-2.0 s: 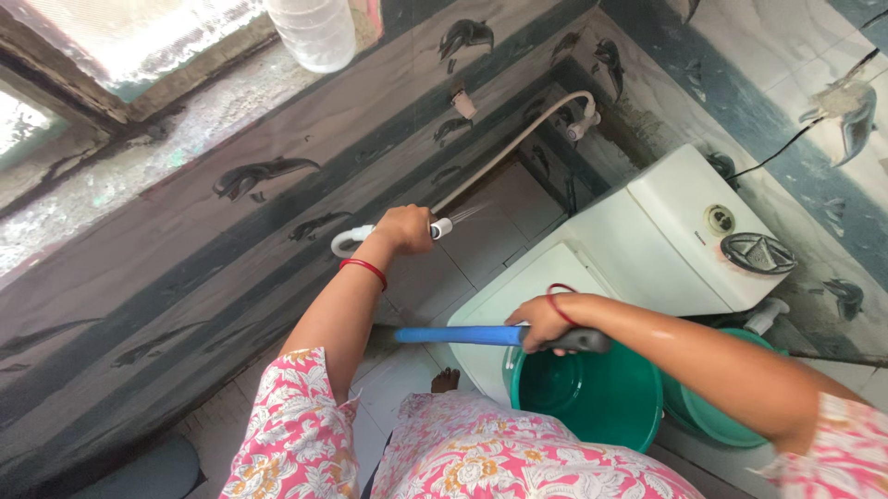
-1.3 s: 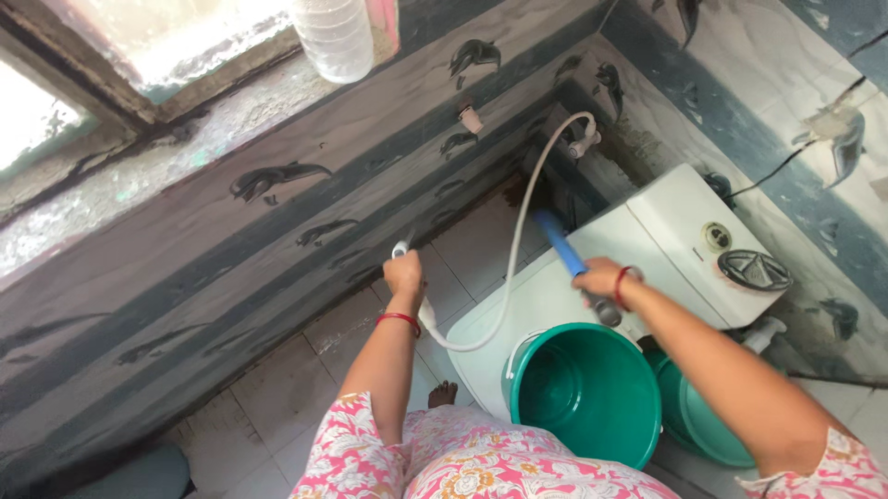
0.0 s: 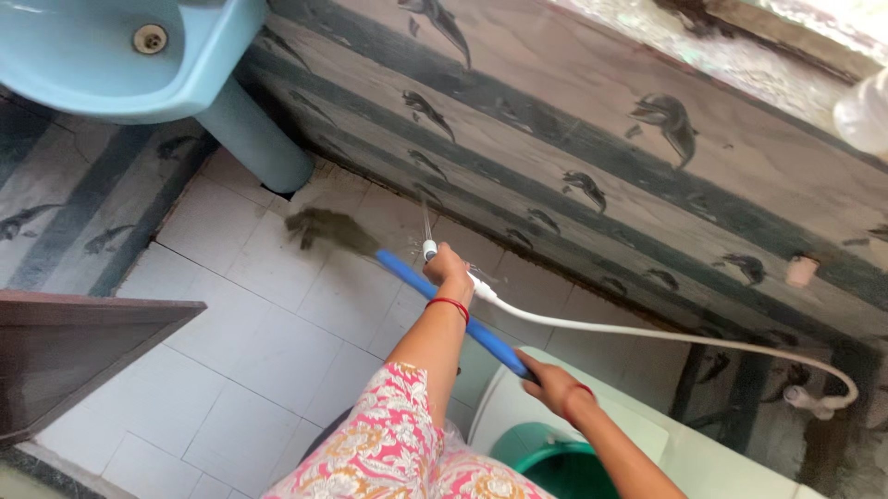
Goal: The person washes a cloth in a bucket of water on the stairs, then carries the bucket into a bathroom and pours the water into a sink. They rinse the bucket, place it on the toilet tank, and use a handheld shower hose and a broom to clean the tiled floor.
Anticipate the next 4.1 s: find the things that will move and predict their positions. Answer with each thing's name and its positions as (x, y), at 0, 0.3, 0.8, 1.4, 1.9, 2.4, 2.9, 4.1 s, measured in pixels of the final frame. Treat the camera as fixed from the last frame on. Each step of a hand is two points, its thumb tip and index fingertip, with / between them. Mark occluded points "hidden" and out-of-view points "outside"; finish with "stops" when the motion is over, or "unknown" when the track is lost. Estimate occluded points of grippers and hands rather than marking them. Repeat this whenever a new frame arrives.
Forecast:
blue-handled broom: (420, 284) (471, 302) (460, 302) (453, 290) (467, 280) (477, 323) (549, 339) (463, 320)
white handheld sprayer with hose: (448, 265) (436, 261) (432, 255) (433, 247) (433, 240) (449, 245) (434, 285) (420, 269)
left hand: (443, 244)/(450, 252) (432, 240)/(437, 245) (428, 234)/(431, 240) (431, 230)/(434, 236) (431, 222)/(434, 228) (444, 225)/(449, 232) (430, 269)/(433, 269) (411, 249)/(420, 255)
right hand: (525, 385)/(517, 349) (509, 362)/(505, 331) (488, 345)/(485, 320) (470, 321)/(466, 298) (533, 347)/(523, 315) (545, 407)/(525, 366) (623, 439)/(612, 387) (504, 383)/(495, 347)

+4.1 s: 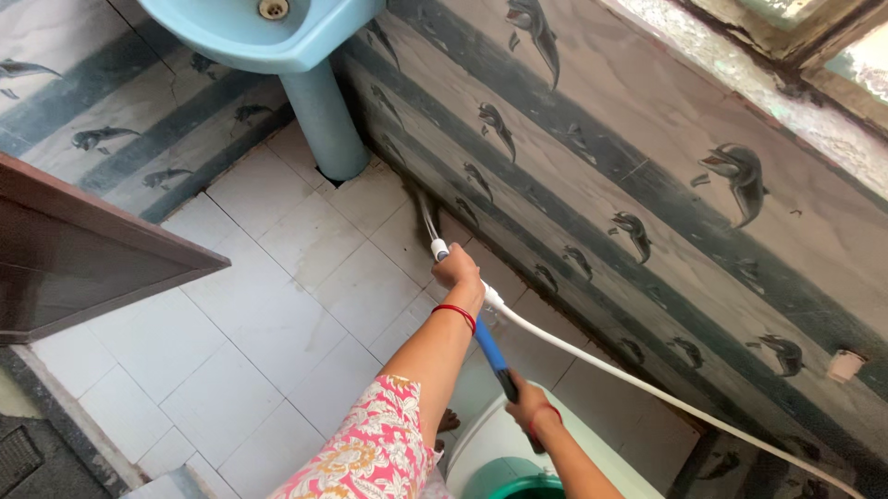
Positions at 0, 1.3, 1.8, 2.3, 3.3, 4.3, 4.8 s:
blue-handled broom: (481, 333) (455, 286) (455, 282) (468, 263) (428, 287) (400, 302) (494, 367)
white handheld sprayer with hose: (457, 268) (509, 261) (507, 257) (508, 251) (498, 251) (496, 258) (516, 273)
left hand: (453, 246)/(459, 255) (519, 258)/(514, 258) (515, 248)/(510, 248) (516, 248)/(514, 247) (506, 245)/(503, 241) (505, 251)/(502, 248) (527, 263)/(521, 263)
right hand: (508, 406)/(507, 369) (526, 404)/(520, 361) (529, 404)/(523, 363) (519, 385)/(521, 350) (477, 392)/(473, 355) (515, 409)/(499, 372) (572, 470)/(552, 420)

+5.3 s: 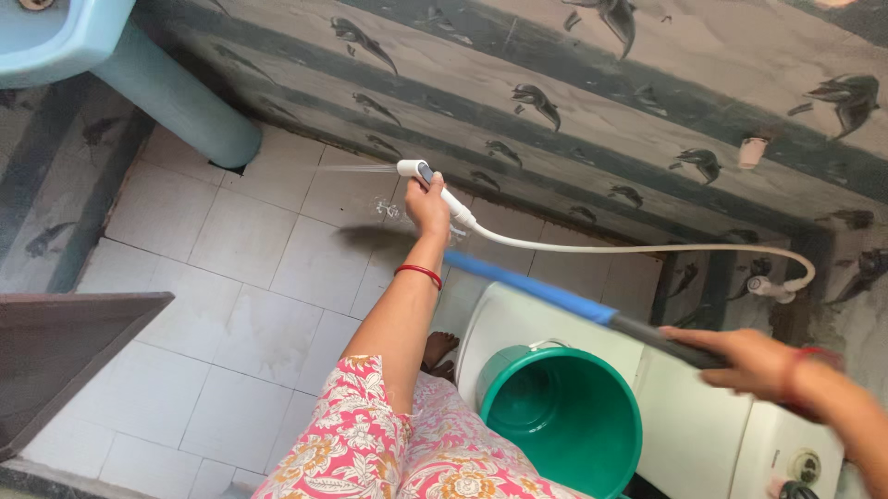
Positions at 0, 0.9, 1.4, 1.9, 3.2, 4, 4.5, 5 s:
blue-handled broom: (534, 287) (462, 353) (456, 331) (605, 295) (702, 385) (768, 426) (495, 364) (211, 384)
white handheld sprayer with hose: (433, 186) (444, 178) (452, 185) (624, 194) (849, 252) outside (678, 409) (463, 399)
left hand: (438, 175)/(435, 178) (448, 163)/(443, 163) (471, 165)/(441, 167) (652, 222)/(640, 172) (808, 271)/outside (862, 457)/outside (643, 378)/(651, 416) (444, 376)/(433, 403)
right hand: (706, 381)/(668, 331) (583, 392)/(536, 359) (606, 399)/(563, 353) (761, 415)/(724, 358) outside/(808, 485) outside (390, 439)/(393, 431) (82, 336)/(76, 324)

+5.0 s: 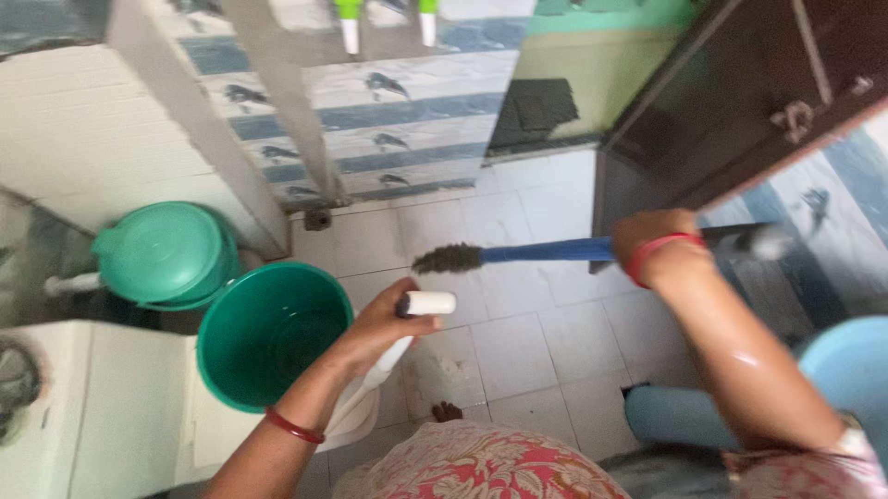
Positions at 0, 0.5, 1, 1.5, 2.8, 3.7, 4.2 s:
blue-handled broom: (555, 251) (507, 369) (491, 431) (556, 468) (548, 371) (393, 439) outside
white handheld sprayer with hose: (413, 316) (380, 348) (419, 434) (456, 375) (485, 346) (432, 354) (409, 355)
left hand: (438, 325)/(428, 303) (402, 363)/(389, 357) (440, 454)/(417, 443) (471, 383)/(450, 387) (501, 350)/(477, 361) (439, 361)/(426, 363) (414, 365)/(399, 368)
right hand: (633, 247)/(640, 250) (518, 426)/(520, 422) (490, 493)/outside (521, 465)/(514, 468) (527, 417)/(530, 424) outside outside

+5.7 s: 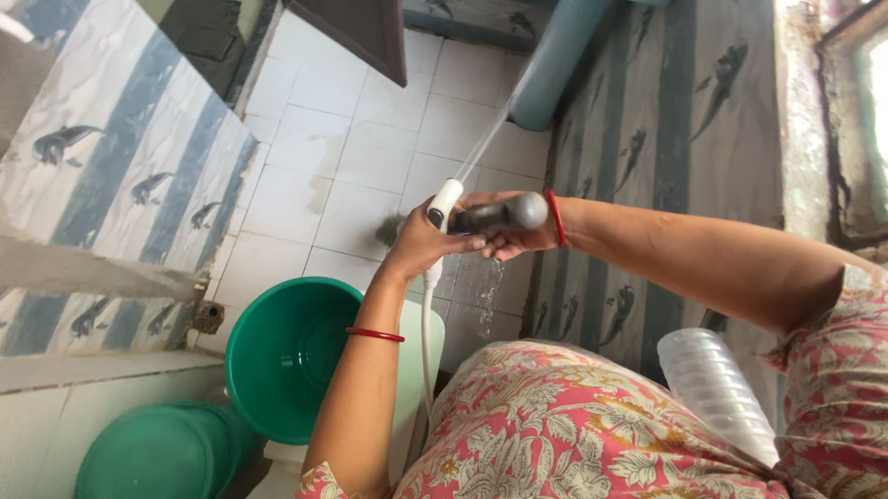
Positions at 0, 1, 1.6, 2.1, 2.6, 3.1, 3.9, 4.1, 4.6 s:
blue-handled broom: (465, 222) (466, 253) (475, 246) (477, 246) (504, 221) (467, 238) (522, 229) (544, 211) (516, 255)
white handheld sprayer with hose: (440, 215) (451, 215) (456, 209) (459, 205) (482, 209) (447, 232) (450, 238) (449, 239) (441, 229)
clear plastic bottle with green cap: (719, 399) (741, 421) (737, 60) (809, 61) (374, 269) (334, 337) stops
left hand: (479, 241)/(465, 212) (484, 235)/(470, 221) (491, 229)/(475, 219) (492, 225)/(478, 215) (504, 244)/(479, 226) (477, 249)/(456, 235) (482, 247)/(463, 247) (469, 239)/(456, 253) (453, 230)/(448, 244)
right hand: (470, 205)/(455, 215) (650, 363)/(588, 332) (696, 94)/(750, 69) (774, 83)/(882, 68) (385, 320)/(326, 253) (504, 145)/(521, 145) (543, 191)/(539, 203) (562, 217)/(556, 224) (512, 305)/(515, 311)

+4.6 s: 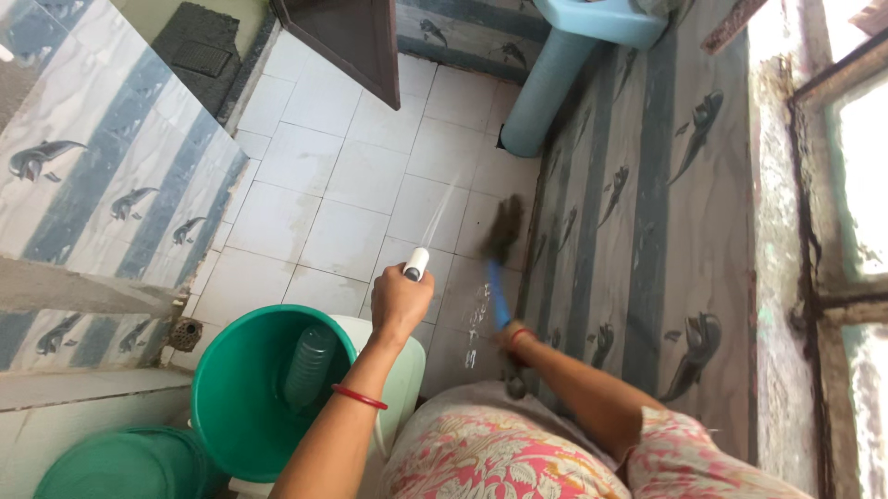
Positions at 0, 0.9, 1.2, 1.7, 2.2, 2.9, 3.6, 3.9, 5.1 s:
blue-handled broom: (497, 287) (485, 221) (476, 162) (470, 122) (492, 143) (390, 185) (423, 152) (481, 135) (419, 91)
white handheld sprayer with hose: (413, 269) (415, 197) (415, 180) (378, 176) (355, 183) (323, 199) (343, 186) (368, 174) (362, 171)
dark brown door: (347, 39) (347, 39) (347, 39) (347, 39) (347, 39) (347, 39) (347, 39) (347, 39) outside
left hand: (425, 271)/(421, 284) (428, 192)/(426, 208) (428, 177)/(426, 194) (393, 173)/(392, 193) (370, 180)/(371, 198) (340, 199)/(342, 217) (356, 180)/(357, 200) (383, 173)/(382, 194) (379, 166)/(381, 188)
right hand: (491, 337)/(495, 344) (481, 288)/(494, 278) (514, 226)/(514, 217) (469, 180)/(472, 179) (527, 222)/(527, 201) (478, 239)/(468, 212) (502, 204)/(494, 193) (529, 177)/(528, 177) (507, 169)/(496, 139)

